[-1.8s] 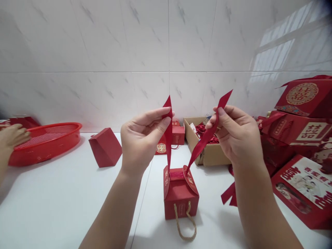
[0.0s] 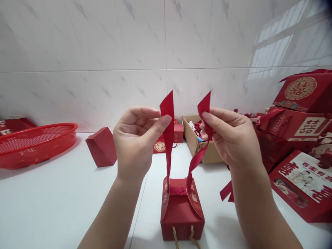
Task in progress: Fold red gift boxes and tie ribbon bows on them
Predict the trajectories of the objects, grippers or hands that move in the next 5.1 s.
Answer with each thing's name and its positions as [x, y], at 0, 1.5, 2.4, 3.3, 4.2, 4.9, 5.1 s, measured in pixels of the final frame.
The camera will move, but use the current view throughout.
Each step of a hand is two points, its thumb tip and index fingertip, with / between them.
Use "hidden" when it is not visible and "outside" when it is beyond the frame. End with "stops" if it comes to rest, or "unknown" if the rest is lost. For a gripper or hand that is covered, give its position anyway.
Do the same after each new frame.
red gift box with gold rope handle: [182, 211] [182, 212] [183, 216] [183, 216] [184, 223] [183, 220] [183, 220]
red satin ribbon: [177, 190] [170, 147] [179, 175] [181, 190] [182, 196] [182, 200] [183, 200]
left hand: [169, 119]/[159, 115] [171, 139]/[179, 144] [132, 171]/[139, 166] [126, 215]/[127, 218] [176, 202]/[168, 181] [165, 198]/[149, 215] [164, 196]/[145, 209]
right hand: [204, 115]/[202, 112] [181, 151]/[174, 155] [221, 163]/[213, 161] [235, 201]/[237, 211] [202, 203]/[202, 194] [207, 201]/[214, 207] [206, 202]/[214, 203]

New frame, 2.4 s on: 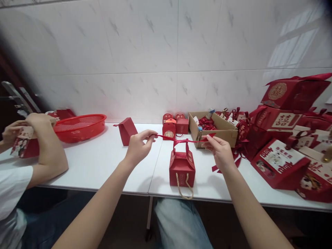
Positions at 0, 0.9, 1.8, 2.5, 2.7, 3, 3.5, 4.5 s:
red satin ribbon: [181, 141] [182, 158] [182, 158] [182, 160] [183, 160] [183, 160] [189, 151] [183, 156]
left hand: [155, 136]/[158, 135] [147, 168]/[147, 171] [178, 159]/[174, 150] [172, 157]/[162, 167] [171, 156]/[160, 163] [173, 152]/[172, 151] [188, 157]/[184, 159] [175, 155]/[169, 163]
right hand: [207, 136]/[203, 137] [218, 166]/[220, 174] [194, 161]/[195, 159] [198, 162]/[203, 168] [197, 162]/[203, 165] [195, 157]/[196, 171] [195, 152]/[190, 149] [182, 154]/[180, 156]

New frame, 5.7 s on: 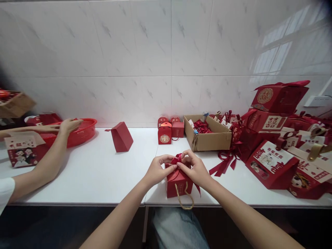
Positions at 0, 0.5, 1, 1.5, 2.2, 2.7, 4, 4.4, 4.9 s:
red gift box with gold rope handle: [179, 181] [179, 182] [178, 181] [179, 180] [180, 180] [181, 182] [183, 185] [183, 186] [181, 187]
red satin ribbon: [178, 160] [177, 161] [176, 162] [179, 161] [179, 162] [180, 163] [183, 167] [181, 167] [180, 171]
right hand: [179, 164]/[182, 161] [180, 163]/[182, 163] [180, 167]/[176, 163] [183, 165]/[181, 161] [181, 163]/[181, 168] [182, 163]/[178, 168] [192, 152]/[192, 160] [183, 165]/[181, 158] [186, 168]/[181, 172]

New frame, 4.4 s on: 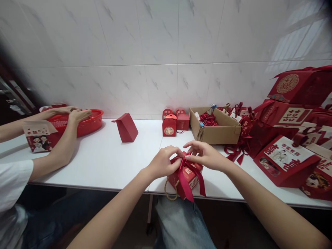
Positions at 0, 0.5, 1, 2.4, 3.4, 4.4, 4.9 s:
red satin ribbon: [184, 159] [183, 163] [183, 163] [183, 164] [181, 165] [187, 165] [184, 164]
left hand: [179, 159]/[183, 159] [179, 159]/[182, 161] [181, 159]/[180, 161] [182, 161]/[182, 166] [183, 155]/[186, 158] [190, 164]/[180, 166] [185, 155]/[179, 160]
right hand: [186, 157]/[184, 150] [189, 160]/[184, 163] [191, 161]/[182, 164] [192, 162]/[183, 167] [194, 163]/[181, 169] [194, 155]/[194, 153] [194, 160]/[197, 165]

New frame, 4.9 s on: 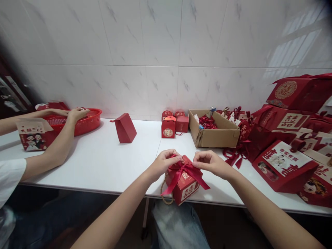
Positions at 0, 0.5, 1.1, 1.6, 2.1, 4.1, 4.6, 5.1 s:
red gift box with gold rope handle: [183, 182] [185, 184] [184, 185] [185, 184] [184, 186] hidden hidden [305, 62]
red satin ribbon: [183, 167] [187, 168] [187, 167] [185, 168] [186, 168] hidden outside outside
left hand: [184, 158]/[179, 162] [190, 167]/[182, 170] [188, 170]/[174, 171] [181, 156]/[182, 166] [187, 167]/[181, 169] [180, 150]/[179, 150] [180, 150]/[179, 150] [181, 154]/[180, 152]
right hand: [194, 163]/[197, 169] [186, 159]/[198, 164] [186, 161]/[199, 163] [187, 157]/[198, 166] [185, 162]/[199, 166] unknown

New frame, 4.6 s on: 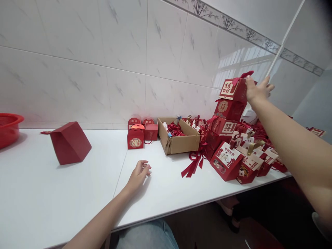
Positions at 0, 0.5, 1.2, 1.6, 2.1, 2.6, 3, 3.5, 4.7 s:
small red candy box with gold emblem: [135, 140] [135, 140] [135, 140] [134, 139] [151, 153] [150, 151] [152, 152] [147, 153] [145, 150]
left hand: [150, 164]/[148, 164] [151, 169]/[149, 166] [144, 152]/[126, 145] [141, 145]/[123, 138] [147, 170]/[141, 147] [149, 162]/[143, 158] [151, 167]/[145, 163] [137, 157]/[142, 147] [138, 155]/[141, 145]

